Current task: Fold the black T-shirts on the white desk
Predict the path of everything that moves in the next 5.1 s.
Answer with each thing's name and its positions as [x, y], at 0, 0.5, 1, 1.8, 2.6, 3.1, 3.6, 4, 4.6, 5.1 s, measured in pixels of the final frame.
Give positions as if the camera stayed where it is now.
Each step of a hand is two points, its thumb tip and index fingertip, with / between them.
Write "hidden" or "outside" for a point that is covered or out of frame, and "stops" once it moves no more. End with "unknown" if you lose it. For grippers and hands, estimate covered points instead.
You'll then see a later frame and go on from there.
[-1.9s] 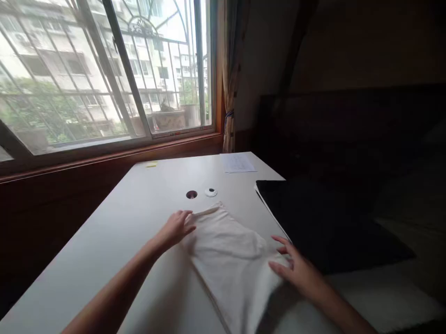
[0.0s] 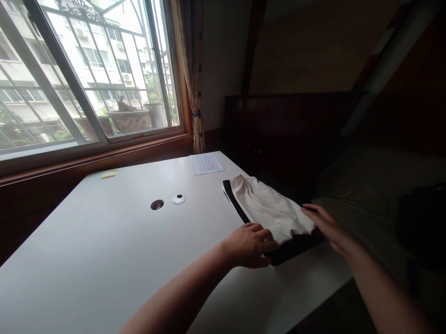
left hand: [273, 261]/[280, 246] [270, 266]/[276, 252] [269, 262]/[276, 239] [268, 255]/[270, 247] [267, 255]/[270, 245] [266, 255]/[270, 245] [266, 256]/[271, 247] [267, 262]/[276, 253] stops
right hand: [302, 210]/[302, 206] [271, 186]/[273, 183] [294, 213]/[289, 198] [261, 180]/[263, 174] [256, 176]/[256, 179] [263, 176]/[265, 164] [236, 189]/[235, 180] [238, 187]/[237, 179] [260, 179]/[258, 177] [264, 177]/[263, 174]

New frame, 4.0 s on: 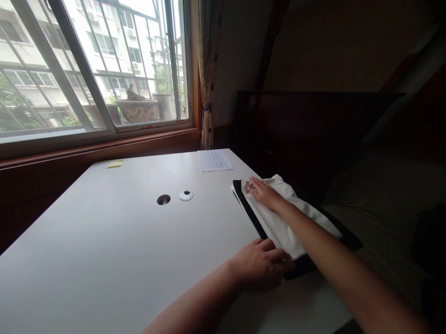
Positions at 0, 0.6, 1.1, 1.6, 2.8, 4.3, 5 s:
left hand: [284, 275]/[294, 267] [284, 276]/[294, 267] [283, 277]/[295, 267] [283, 275]/[296, 267] [275, 277]/[286, 277] [248, 233]/[255, 236] [248, 233]/[256, 236]
right hand: [250, 189]/[248, 179] [274, 182]/[272, 179] [280, 179]/[278, 177] [269, 189]/[264, 186] [297, 202]/[289, 192] [243, 207]/[243, 194] [310, 231]/[309, 214]

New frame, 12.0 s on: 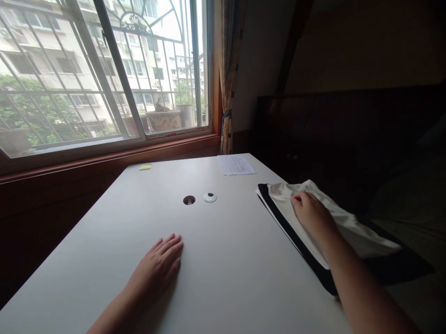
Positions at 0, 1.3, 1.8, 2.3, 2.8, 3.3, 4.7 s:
white T-shirt: [328, 218] [216, 239] [212, 245] [205, 247] [203, 241] [190, 242] [168, 253]
left hand: [176, 260]/[184, 245] [178, 260]/[187, 253] [176, 258]/[185, 254] [154, 250]/[163, 242] [147, 235]/[144, 230] [109, 224]/[100, 218] [132, 237]/[135, 224]
right hand: [292, 199]/[292, 201] [211, 304]/[209, 300] [219, 251]/[210, 241] [229, 235]/[228, 238] [266, 205]/[267, 206] [273, 203]/[273, 203] [222, 259]/[215, 256]

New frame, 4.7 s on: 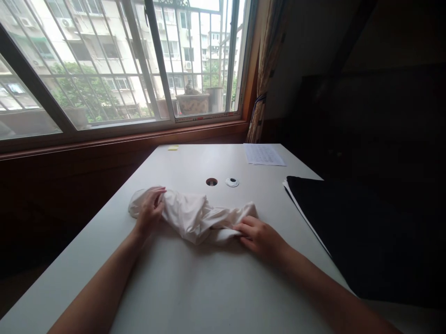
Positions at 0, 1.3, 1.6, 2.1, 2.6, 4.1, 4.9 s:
white T-shirt: [194, 217] [176, 230] [217, 238] [233, 217] [207, 234] [216, 235] [241, 232]
left hand: [163, 202]/[166, 192] [127, 136]/[140, 139] [187, 213]/[189, 203] [155, 197]/[151, 201] [105, 193]/[103, 204] [186, 211]/[188, 215] [255, 246]/[253, 204]
right hand: [240, 236]/[233, 232] [233, 255]/[229, 254] [262, 222]/[269, 231] [327, 192]/[324, 196] [326, 185]/[321, 197] [280, 204]/[273, 211] [285, 214]/[278, 206]

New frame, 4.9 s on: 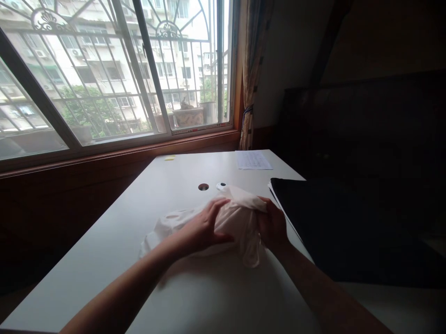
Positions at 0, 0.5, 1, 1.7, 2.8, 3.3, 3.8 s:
white T-shirt: [220, 225] [188, 205] [118, 205] hidden hidden [112, 218] [114, 219]
black T-shirt: [346, 230] [346, 230] [346, 230] [346, 230] [347, 230] [344, 229] [301, 211]
left hand: [230, 236]/[229, 201] [165, 178]/[171, 181] [101, 194]/[101, 191] unknown
right hand: [255, 208]/[250, 202] [254, 202]/[246, 196] [240, 211]/[235, 199] [239, 215]/[230, 210] [319, 210]/[321, 211] [322, 195]/[318, 196] [252, 203]/[249, 206]

